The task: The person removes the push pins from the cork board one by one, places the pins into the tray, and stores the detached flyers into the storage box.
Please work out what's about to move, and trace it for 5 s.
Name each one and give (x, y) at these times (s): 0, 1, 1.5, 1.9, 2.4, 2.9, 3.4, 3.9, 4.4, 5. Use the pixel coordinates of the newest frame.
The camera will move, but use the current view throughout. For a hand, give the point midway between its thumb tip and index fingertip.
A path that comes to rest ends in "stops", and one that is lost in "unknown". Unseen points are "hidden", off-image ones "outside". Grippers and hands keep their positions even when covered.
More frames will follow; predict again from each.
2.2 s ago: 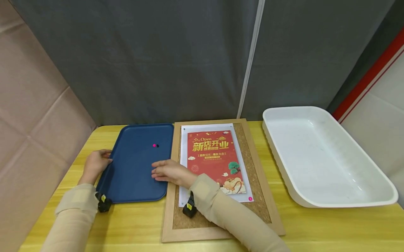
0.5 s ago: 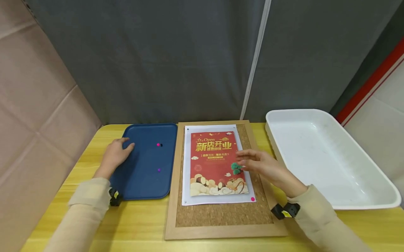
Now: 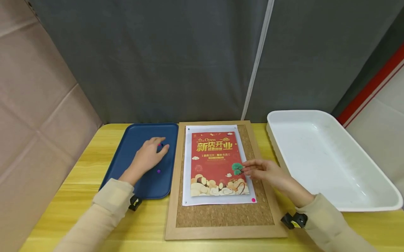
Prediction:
pink push pin: (254, 200) (254, 200) (254, 200) (254, 200) (254, 200) (254, 200) (254, 200) (254, 200) (253, 201) (251, 189)
left hand: (165, 142) (193, 164) (194, 169) stops
right hand: (246, 170) (250, 189) (252, 195) (252, 199) (252, 203) (252, 205) (253, 206) (253, 205) (253, 205) (252, 194)

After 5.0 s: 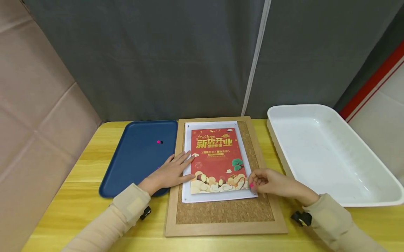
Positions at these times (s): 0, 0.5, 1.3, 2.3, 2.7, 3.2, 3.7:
pink push pin: (251, 185) (246, 177) (236, 166) (229, 168) (227, 167) (218, 162) (201, 157)
right hand: (252, 190) (244, 179) (235, 168) (229, 171) (227, 170) (218, 164) (201, 159)

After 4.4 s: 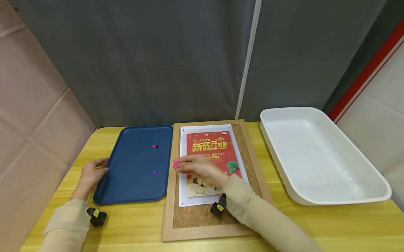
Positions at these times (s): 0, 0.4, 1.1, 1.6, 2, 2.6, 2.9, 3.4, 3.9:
pink push pin: (175, 164) (164, 168) (156, 172) (154, 176) (153, 177) (153, 179) (149, 176) stops
right hand: (174, 165) (163, 170) (155, 175) (153, 179) (152, 180) (152, 179) (152, 180) (161, 174) (185, 157)

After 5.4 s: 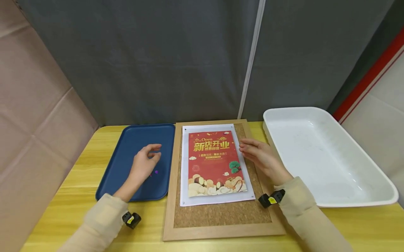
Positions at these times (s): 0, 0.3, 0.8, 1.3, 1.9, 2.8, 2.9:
left hand: (158, 150) (170, 156) (179, 164) (180, 165) (180, 164) stops
right hand: (243, 143) (246, 144) (245, 150) (246, 154) (243, 158) stops

